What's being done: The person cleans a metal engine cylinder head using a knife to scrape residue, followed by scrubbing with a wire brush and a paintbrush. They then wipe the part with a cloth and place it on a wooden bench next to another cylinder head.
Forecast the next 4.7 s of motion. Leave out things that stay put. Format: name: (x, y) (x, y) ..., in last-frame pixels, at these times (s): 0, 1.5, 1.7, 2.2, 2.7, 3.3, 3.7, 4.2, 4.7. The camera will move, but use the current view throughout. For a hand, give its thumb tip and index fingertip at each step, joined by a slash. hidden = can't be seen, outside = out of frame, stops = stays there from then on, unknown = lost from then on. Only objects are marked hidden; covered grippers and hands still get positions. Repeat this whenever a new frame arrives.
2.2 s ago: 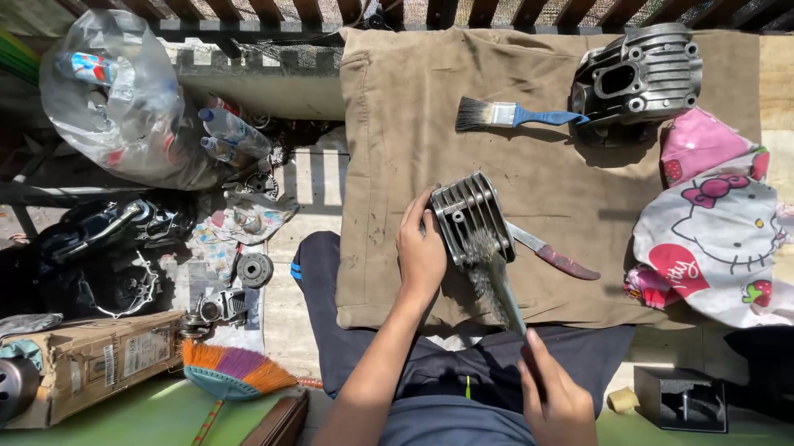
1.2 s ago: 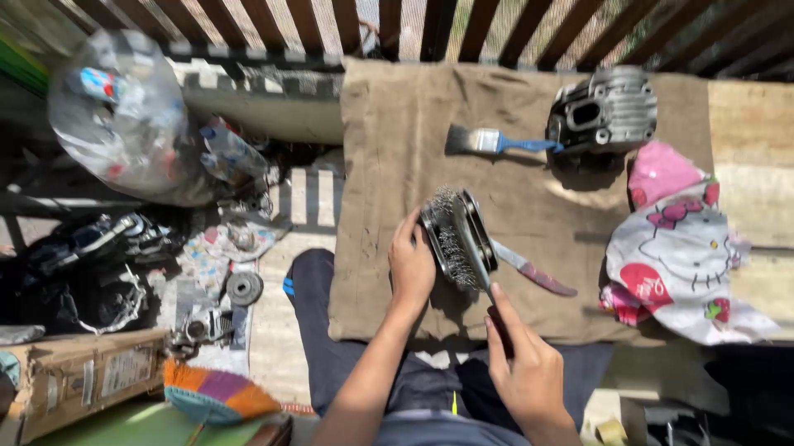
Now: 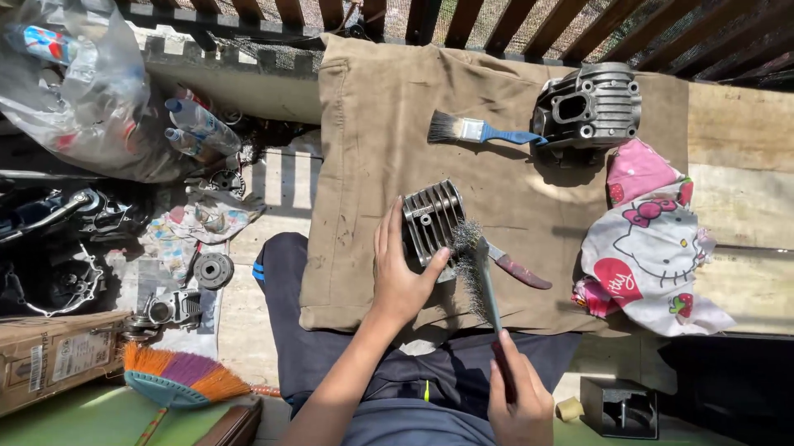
small finned metal engine cylinder: (433, 222) (436, 237) (444, 224) (438, 244) (430, 253) (438, 236) (445, 240) (446, 232) (441, 238)
wire brush with red handle: (484, 295) (489, 287) (451, 272) (447, 182) (420, 183) (495, 215) (456, 166) (497, 175) (460, 163)
left hand: (445, 253)/(396, 200) (457, 292)/(402, 200) (451, 286)/(400, 198) (448, 283)/(401, 202) (459, 290)/(415, 209) (463, 246)/(399, 211) (474, 266)/(405, 219) (475, 265)/(406, 214) (470, 257)/(404, 212)
right hand: (495, 363)/(506, 332) (533, 378)/(523, 325) (484, 361)/(483, 318) (479, 245)/(478, 209) (457, 218)/(449, 191) (537, 264)/(531, 234) (493, 184)/(488, 165) (527, 215)/(524, 193) (511, 235)/(488, 222)

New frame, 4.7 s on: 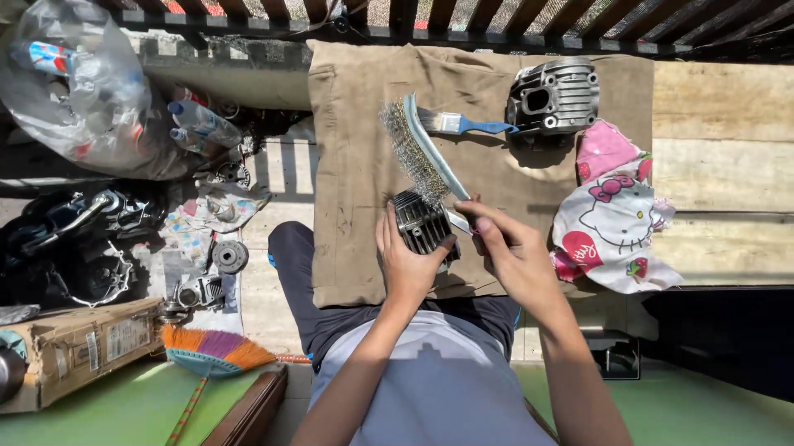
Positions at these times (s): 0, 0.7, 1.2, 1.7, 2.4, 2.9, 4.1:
small finned metal engine cylinder: (423, 224) (490, 237) stops
wire brush with red handle: (429, 159) (455, 143) (502, 131) (498, 127) (494, 125) (458, 340) (428, 167)
left hand: (452, 239)/(388, 203) (538, 297)/(521, 235) (567, 311)/(585, 274) (567, 325)/(580, 285) (523, 285)/(534, 262) (306, 320)/(310, 298) (415, 250)/(384, 219)
right hand: (479, 221)/(460, 209) (527, 246)/(494, 240) (576, 272)/(528, 248) (578, 288)/(525, 251) (534, 281)/(525, 248) outside/(516, 422) (452, 215)/(467, 186)

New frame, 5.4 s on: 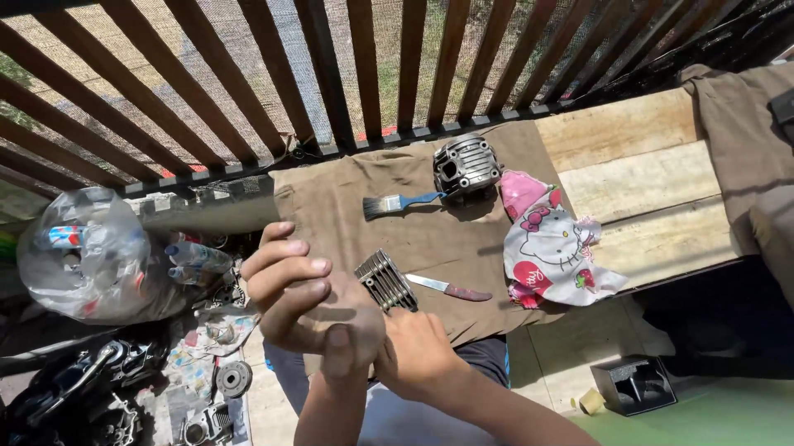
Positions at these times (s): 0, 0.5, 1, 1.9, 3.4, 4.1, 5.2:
small finned metal engine cylinder: (387, 282) (387, 282) (387, 282) (380, 295) (376, 299) (371, 293) (382, 293)
wire brush with red handle: hidden hidden (316, 261) (349, 251) (346, 268) (340, 239) (373, 234)
left hand: (337, 323)/(319, 282) (383, 333)/(377, 301) (412, 297)/(409, 279) (403, 306)/(349, 283) (406, 310)/(352, 285) stops
right hand: (366, 336)/(366, 306) (388, 315)/(380, 307) (404, 324)/(404, 301) (374, 250)/(377, 243) (364, 266)/(374, 261) (367, 275)/(370, 254) (397, 254)/(402, 241)

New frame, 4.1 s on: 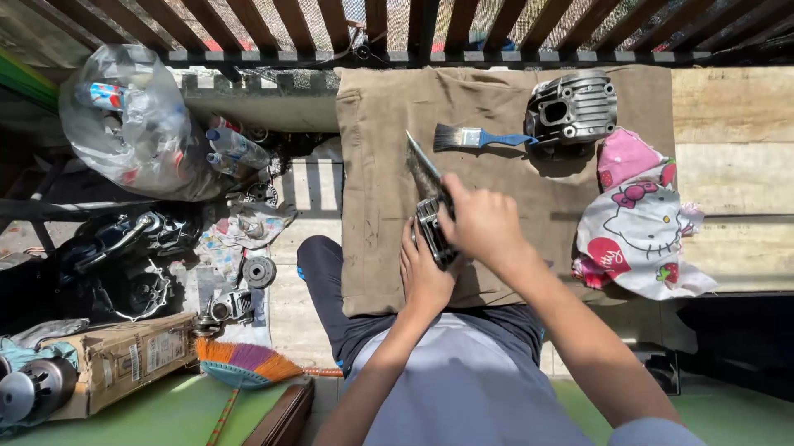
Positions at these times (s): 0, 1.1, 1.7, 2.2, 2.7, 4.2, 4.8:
small finned metal engine cylinder: (434, 234) (447, 237) (453, 274) (445, 275) (427, 265) (428, 248) (424, 249)
wire brush with red handle: (427, 168) (460, 170) (492, 221) (488, 226) (503, 242) (508, 185) (503, 221)
left hand: (465, 260)/(416, 219) (466, 263)/(414, 224) (472, 319)/(424, 270) (471, 317)/(422, 268) (414, 308)/(415, 245) (393, 259)/(395, 241) (388, 257)/(391, 240)
right hand: (447, 217)/(456, 193) (481, 200)/(490, 186) (496, 279)/(495, 262) (488, 288)/(489, 271) (512, 307)/(514, 293) (528, 229)/(534, 208) (521, 356)/(521, 346)

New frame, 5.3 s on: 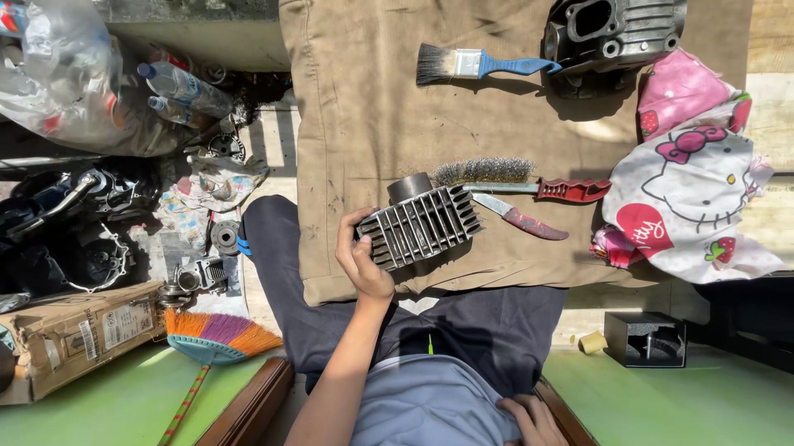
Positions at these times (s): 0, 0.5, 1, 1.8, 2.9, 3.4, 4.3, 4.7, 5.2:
small finned metal engine cylinder: (419, 225) (420, 233) (422, 233) (424, 235) (424, 229) (423, 228) (424, 223) (406, 237) (419, 228)
knife with reddish handle: (517, 217) (517, 217) (517, 217) (517, 217) (517, 217) (582, 241) hidden hidden hidden
left hand: (368, 237)/(375, 212) (371, 247)/(375, 220) (373, 252)/(378, 224) (377, 260)/(381, 229) (374, 245)/(378, 218) (373, 244)/(378, 216) stops
right hand: (509, 431)/(515, 394) (521, 408)/(517, 388) (512, 387)/(509, 378) (502, 383)/(504, 374) (529, 247)/(544, 221) (603, 272)/(614, 247) (483, 246)/(478, 226) (448, 203)/(448, 193) (475, 198)/(475, 185)

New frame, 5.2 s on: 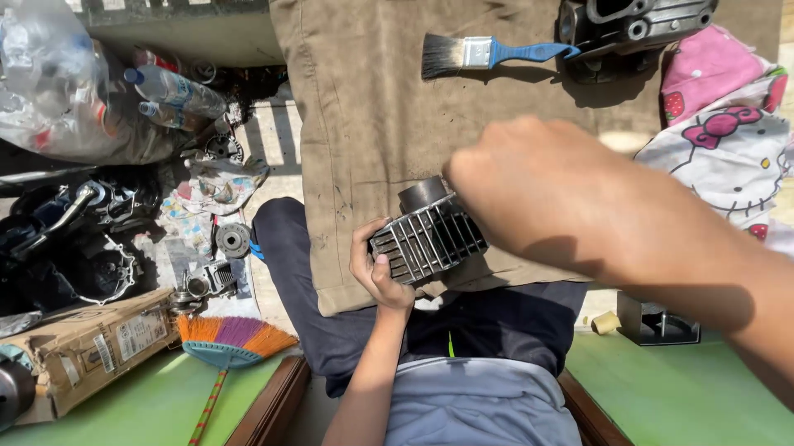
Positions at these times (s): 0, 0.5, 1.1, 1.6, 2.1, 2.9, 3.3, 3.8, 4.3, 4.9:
small finned metal engine cylinder: (428, 237) (421, 244) (427, 235) (421, 239) (439, 231) (438, 224) (436, 236) (449, 239) stops
knife with reddish handle: hidden hidden (461, 216) (465, 212) (470, 207) hidden hidden (494, 221) (468, 250) (478, 241)
left hand: (384, 254)/(387, 220) (383, 259)/(385, 224) (378, 257)/(381, 223) (376, 256)/(378, 220) (416, 222)/(393, 203) (413, 212)/(406, 208) (412, 215)/(406, 213) (410, 225)/(405, 222) (411, 232)/(406, 226) (412, 232)/(407, 226)
right hand: (492, 212)/(491, 197) (493, 244)/(473, 211) (493, 229)/(501, 215) (458, 201)/(461, 192) (524, 243)/(502, 212) (494, 266)/(478, 231) (465, 211)/(462, 202) (535, 259)/(543, 235) (516, 296)/(505, 250) (523, 280)/(518, 235)

